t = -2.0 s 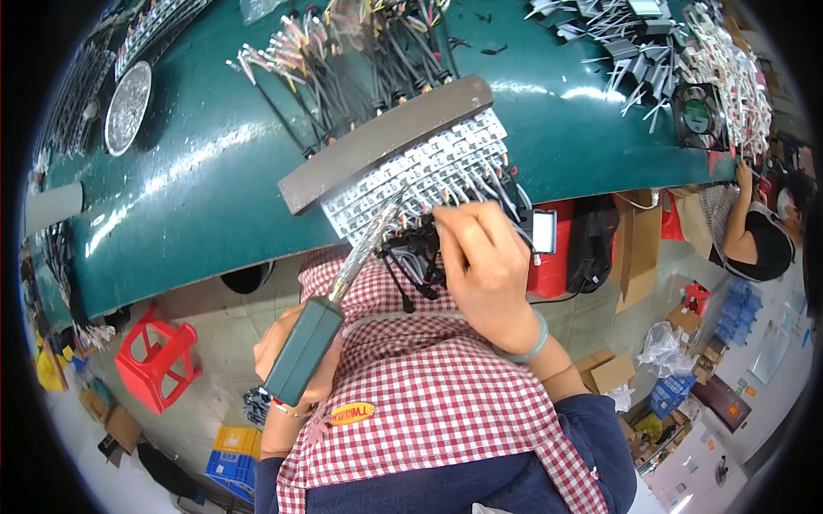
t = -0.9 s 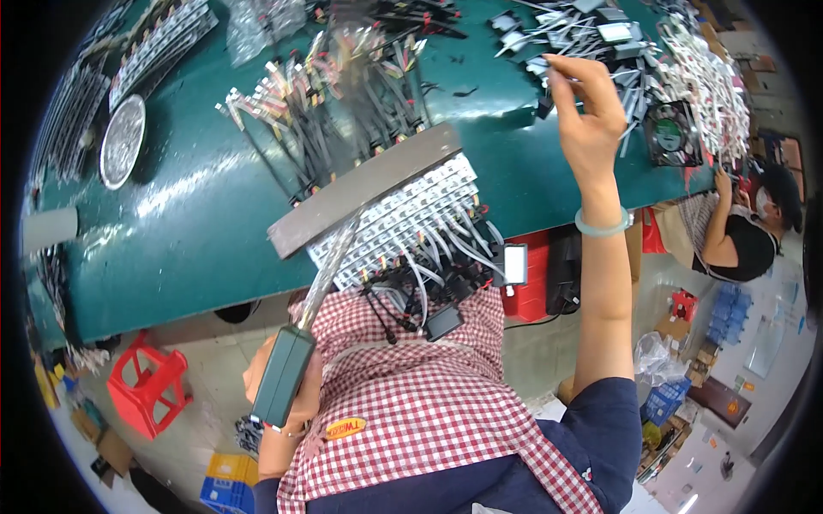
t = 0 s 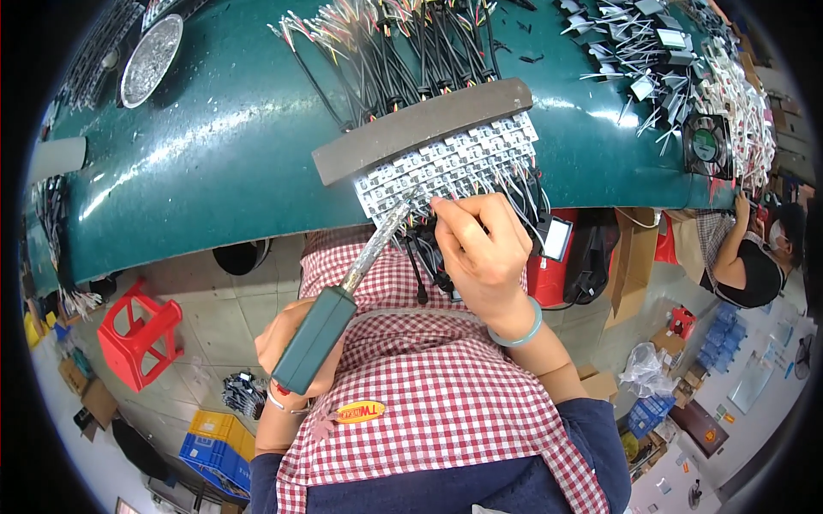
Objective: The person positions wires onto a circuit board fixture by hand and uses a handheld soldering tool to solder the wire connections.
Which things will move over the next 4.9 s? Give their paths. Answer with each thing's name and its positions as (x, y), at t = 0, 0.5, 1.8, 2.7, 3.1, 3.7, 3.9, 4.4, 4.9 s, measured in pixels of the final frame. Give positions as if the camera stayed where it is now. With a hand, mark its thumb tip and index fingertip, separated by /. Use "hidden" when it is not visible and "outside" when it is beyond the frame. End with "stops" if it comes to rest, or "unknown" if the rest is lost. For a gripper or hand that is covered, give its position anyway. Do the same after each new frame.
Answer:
green soldering gun: (323, 325) (329, 323) (321, 330) (317, 338) (288, 330) (289, 318) (293, 324) (298, 336) (307, 341)
small grey module with white wires: (445, 279) (443, 275) (450, 245) (445, 244) hidden hidden hidden hidden hidden
small grey module with white wires: hidden hidden hidden hidden hidden (581, 90) (631, 77) (551, 148) (437, 248)
left hand: (339, 325)/(327, 305) (340, 325)/(333, 306) (335, 328)/(322, 308) (337, 334)/(325, 316) (318, 329)/(306, 315) (316, 313)/(304, 298) (318, 320)/(307, 305) (319, 331)/(305, 314) (322, 341)/(311, 327)
right hand: (448, 216)/(439, 202) (447, 216)/(437, 201) (436, 218)/(440, 205) (433, 213)/(436, 205) (430, 226)/(433, 215) (582, 84)/(581, 73) (599, 74)/(597, 63) (417, 229)/(410, 217) (417, 227)/(412, 214)

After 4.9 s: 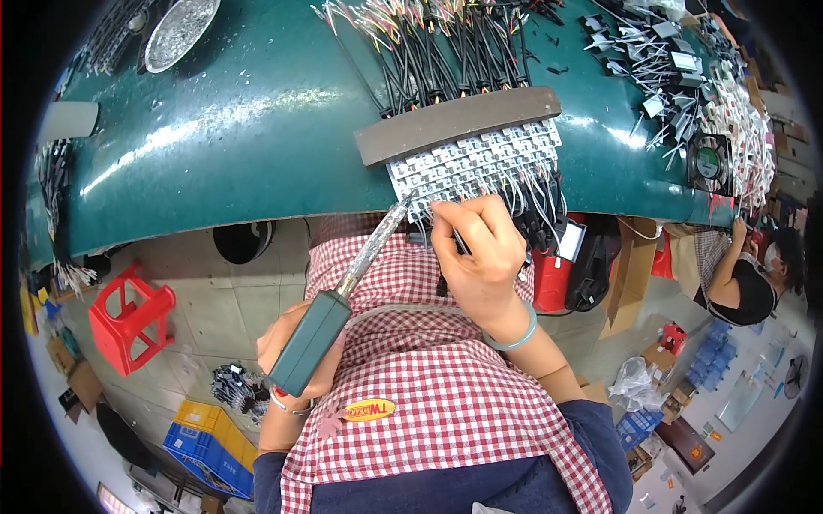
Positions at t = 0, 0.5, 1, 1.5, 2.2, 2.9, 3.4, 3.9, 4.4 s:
green soldering gun: (318, 329) (316, 327) (320, 325) (320, 324) (335, 320) (320, 336) (318, 329) (327, 325) (333, 323)
small grey module with white wires: (460, 240) (470, 228) (475, 223) (475, 229) (471, 228) (470, 227) (468, 234) stops
left hand: (332, 330)/(324, 314) (335, 328)/(326, 311) (339, 326)/(330, 308) (336, 323)/(329, 308) (344, 320)/(333, 300) (338, 326)/(322, 308) (339, 324)/(321, 302) (340, 323)/(329, 303) (342, 323)/(332, 304)
right hand: (440, 219)/(440, 205) (439, 215)/(453, 215) (445, 207)/(455, 207) (445, 206)/(457, 205) (443, 208)/(453, 207) (444, 206)/(454, 205) (441, 214)/(450, 211) stops

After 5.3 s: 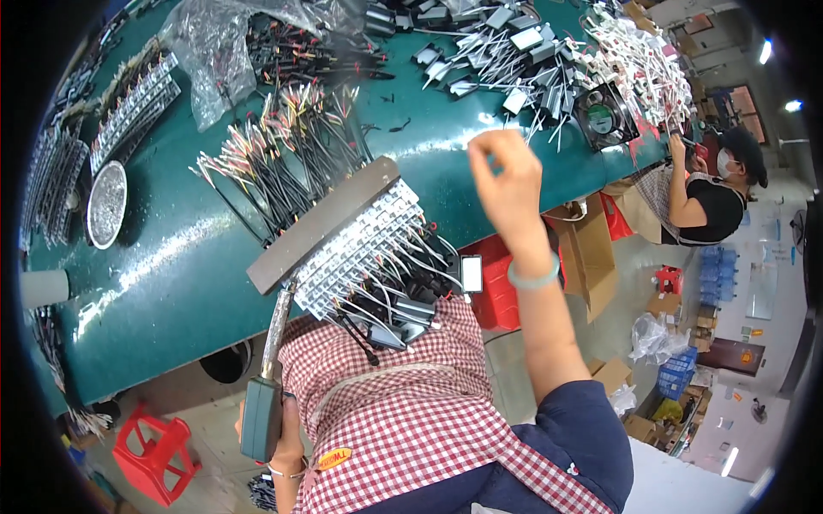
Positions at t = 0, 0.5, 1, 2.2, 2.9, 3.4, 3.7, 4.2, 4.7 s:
green soldering gun: (262, 405) (272, 390) (283, 382) (281, 419) (281, 423) (288, 420) (289, 418) (281, 437) (281, 428)
small grey module with white wires: (463, 87) (420, 56) (527, 40) (320, 339) (323, 338) (324, 336) (325, 336) (324, 335) (324, 343)
left hand: (287, 401)/(275, 394) (295, 389)/(279, 381) (302, 386)/(283, 378) (300, 417)/(283, 405) (296, 420)/(282, 409) (300, 419)/(284, 406) (301, 417)/(284, 405) (292, 427)/(275, 417) (292, 424)/(276, 413)
right hand: (474, 150)/(479, 150) (429, 86)/(422, 79) (547, 42)/(546, 32) (338, 312)/(326, 310) (336, 308)/(324, 302) (338, 310)/(324, 304) (337, 310)/(323, 304) (337, 309)/(323, 303) (327, 312)/(328, 307)

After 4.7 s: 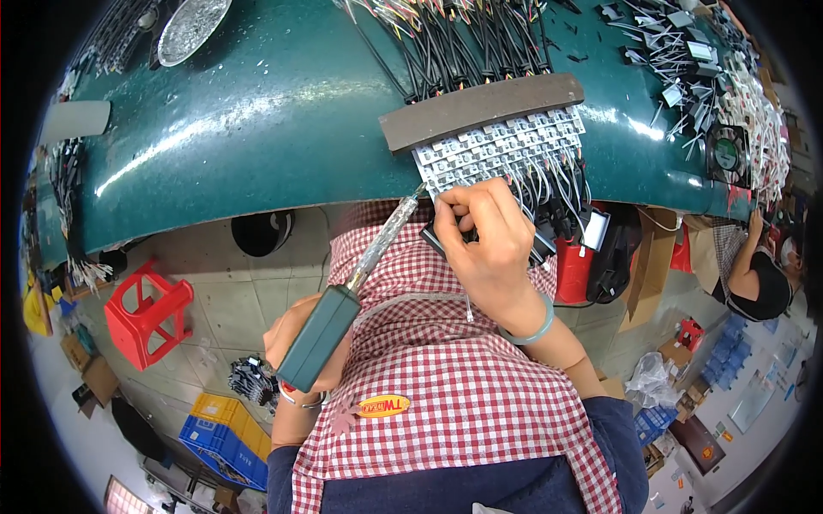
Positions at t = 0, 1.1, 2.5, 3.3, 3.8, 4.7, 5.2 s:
green soldering gun: (327, 325) (321, 333) (125, 109) (140, 96) (179, 70) (457, 41) (471, 68)
small grey module with white wires: (435, 240) (430, 238) (485, 259) stops
short black cable with coloured leads: hidden hidden hidden hidden outside (533, 138) (536, 153)
left hand: (340, 324)/(328, 305) (343, 324)/(331, 311) (157, 122)/(146, 115) (175, 97)/(160, 89) (244, 82)/(214, 63) (520, 119)/(490, 62) (524, 143)/(502, 89)
right hand: (442, 208)/(452, 203) (442, 205)/(449, 201) (467, 279)/(474, 242) (619, 82)/(618, 73) outside (531, 154)/(534, 122) (533, 165)/(541, 141)

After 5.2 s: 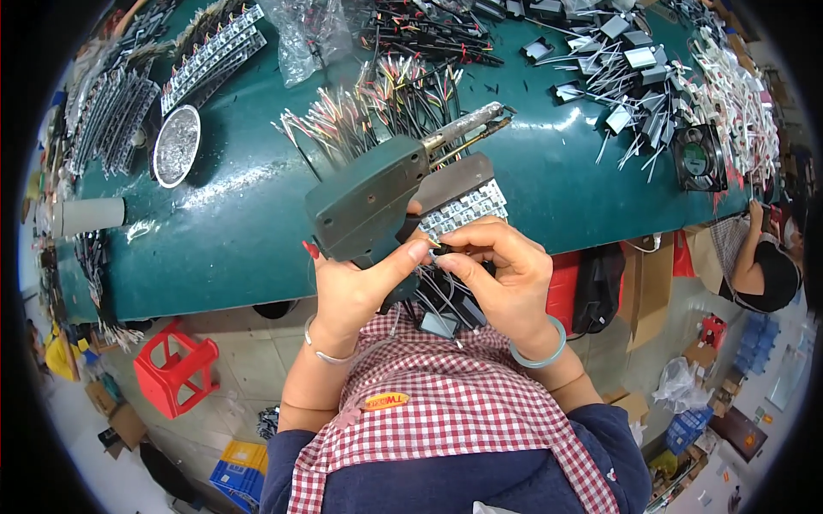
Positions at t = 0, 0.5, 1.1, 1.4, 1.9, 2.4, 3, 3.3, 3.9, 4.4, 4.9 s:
green soldering gun: (373, 190) (411, 212) (375, 289) (374, 312) (385, 309) (388, 308) (382, 315) (390, 314) (369, 323) (385, 314) (381, 318)
short black cable with coloured leads: (441, 248) (464, 251) (515, 250) (513, 249) (511, 246) (510, 246) (509, 245) (509, 245) (509, 246) (508, 244) hidden
left hand: (424, 246)/(406, 197) (449, 245)/(435, 218) (405, 310)/(396, 289) (392, 327)/(385, 304) (398, 324)/(397, 302) (401, 323)/(396, 301) (389, 323)/(389, 305) (398, 324)/(394, 304) (384, 327)/(382, 307) (397, 323)/(394, 298) (398, 326)/(394, 301)
right hand: (443, 257)/(446, 235) (461, 257)/(471, 241) (497, 239)/(506, 231) stops

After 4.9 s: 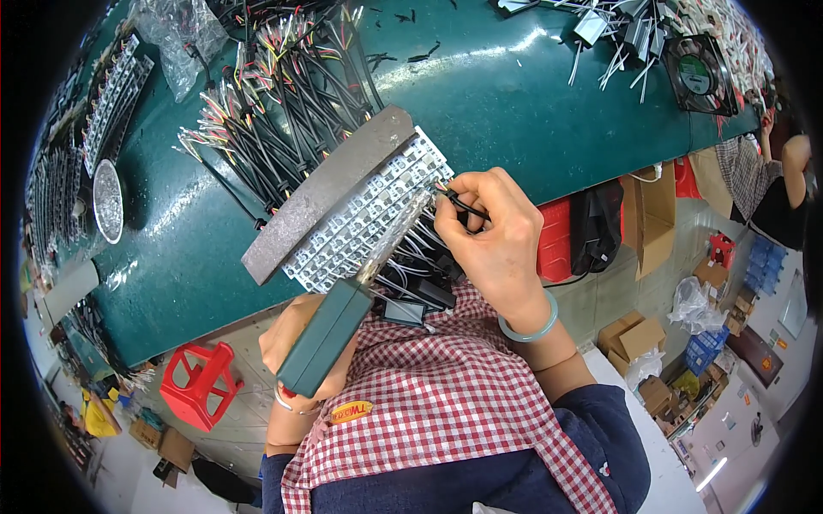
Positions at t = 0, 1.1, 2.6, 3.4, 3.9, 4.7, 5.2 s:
green soldering gun: (333, 324) (332, 323) (325, 331) (138, 329) (166, 327) (265, 234) (289, 225)
short black cable with coloured leads: hidden hidden hidden hidden (296, 40) (360, 268) (376, 263)
left hand: (356, 326)/(342, 303) (346, 324)/(339, 309) (349, 327)/(335, 306) (164, 311)/(151, 309) (199, 311)/(167, 306) (337, 273)/(304, 226) (354, 269)/(316, 220)

